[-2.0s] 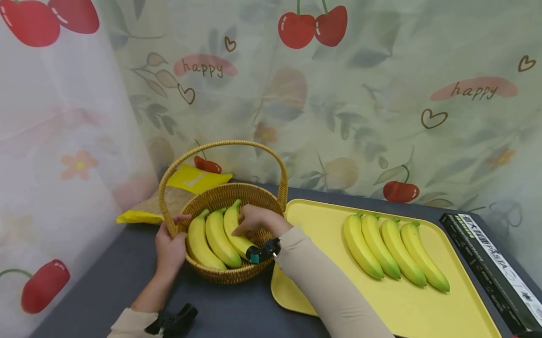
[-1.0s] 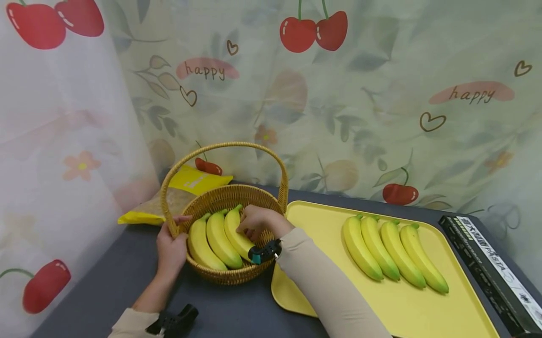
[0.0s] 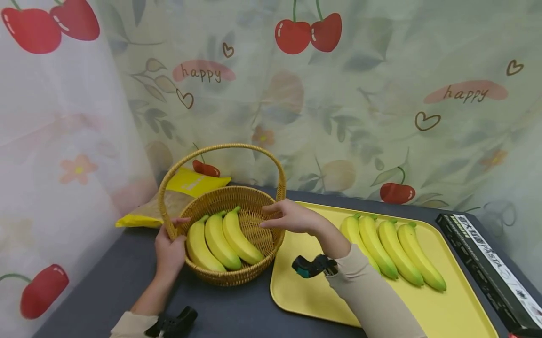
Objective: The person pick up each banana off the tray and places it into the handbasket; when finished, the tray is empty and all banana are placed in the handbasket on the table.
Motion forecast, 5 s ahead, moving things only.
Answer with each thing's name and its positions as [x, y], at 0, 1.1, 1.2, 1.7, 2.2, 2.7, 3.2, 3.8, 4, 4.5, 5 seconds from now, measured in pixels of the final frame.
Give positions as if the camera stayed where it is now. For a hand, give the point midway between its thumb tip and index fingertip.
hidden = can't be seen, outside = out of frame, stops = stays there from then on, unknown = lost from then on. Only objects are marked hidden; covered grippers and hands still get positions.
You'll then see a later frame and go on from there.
yellow banana: [355, 242] [355, 242] [355, 242] [355, 242] [359, 252] [353, 250] [345, 249] [344, 247] stops
right hand: [261, 217] [335, 225] [339, 225] [353, 227] [351, 231] [345, 235] [336, 240] stops

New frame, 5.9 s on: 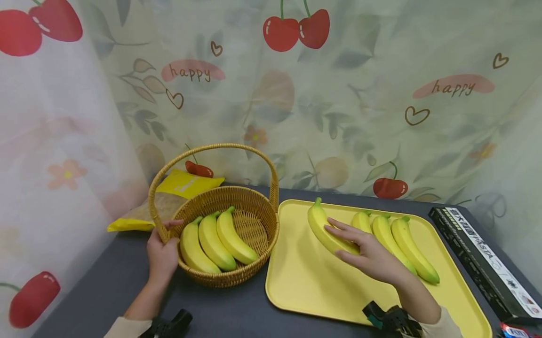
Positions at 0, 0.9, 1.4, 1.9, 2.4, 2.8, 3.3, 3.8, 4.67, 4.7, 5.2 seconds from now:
yellow banana: [327, 234] [278, 234] [232, 233] [202, 236] [196, 236] [192, 243] stops
right hand: [327, 236] [282, 238] [237, 232] [202, 233] [192, 231] [186, 237] [182, 234] [187, 232] [203, 234] [206, 234] [255, 233]

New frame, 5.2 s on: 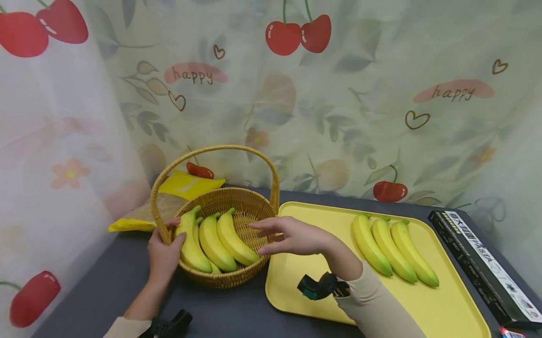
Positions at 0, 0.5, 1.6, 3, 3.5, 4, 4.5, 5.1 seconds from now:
yellow banana: [368, 246] [368, 246] [368, 246] [355, 242] [354, 242] [352, 241] [346, 233] [331, 229]
right hand: [255, 234] [295, 234] [357, 218] [346, 228] [346, 229] [345, 228] [340, 224] [327, 227]

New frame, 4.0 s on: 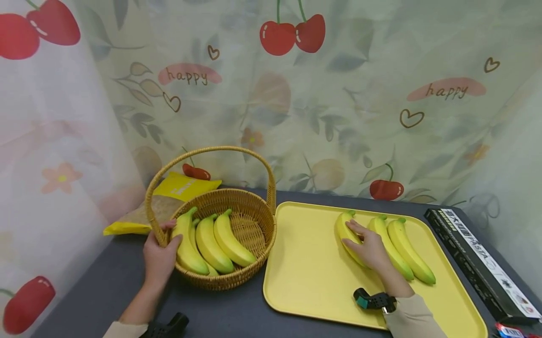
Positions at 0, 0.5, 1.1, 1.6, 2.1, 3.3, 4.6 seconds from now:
yellow banana: [349, 240] [342, 233] [327, 228] [308, 235] [284, 238] [219, 223] [204, 239]
right hand: [342, 227] [337, 224] [324, 227] [307, 236] [286, 243] [217, 218] [205, 230]

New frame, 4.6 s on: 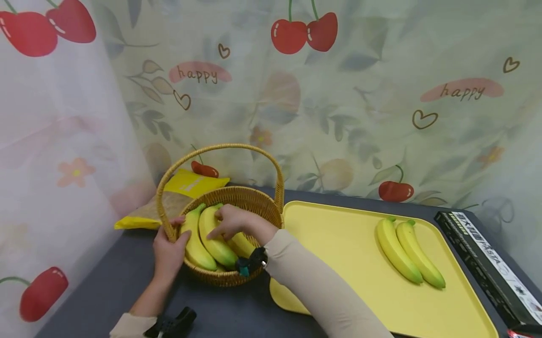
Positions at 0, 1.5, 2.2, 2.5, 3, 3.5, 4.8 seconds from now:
right hand: [213, 228] [213, 222] [228, 220] [251, 218] [293, 221] [335, 230] [385, 240]

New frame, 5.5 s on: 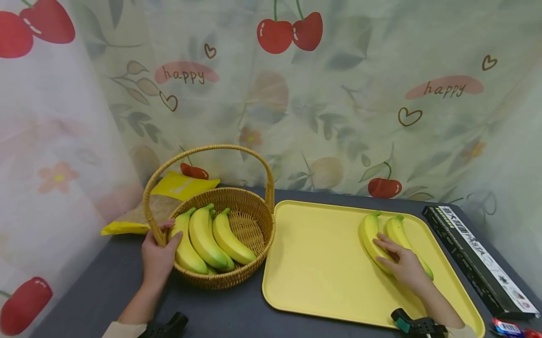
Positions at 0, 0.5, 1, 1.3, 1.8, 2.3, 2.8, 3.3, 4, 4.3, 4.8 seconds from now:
yellow banana: [373, 243] [359, 245] [359, 244] [360, 247] [357, 241] [342, 239] [312, 244] [275, 244] [233, 221] [222, 224] [221, 236]
right hand: [368, 244] [360, 245] [358, 244] [358, 244] [357, 236] [342, 237] [317, 245] [284, 245] [240, 219] [228, 218] [223, 225]

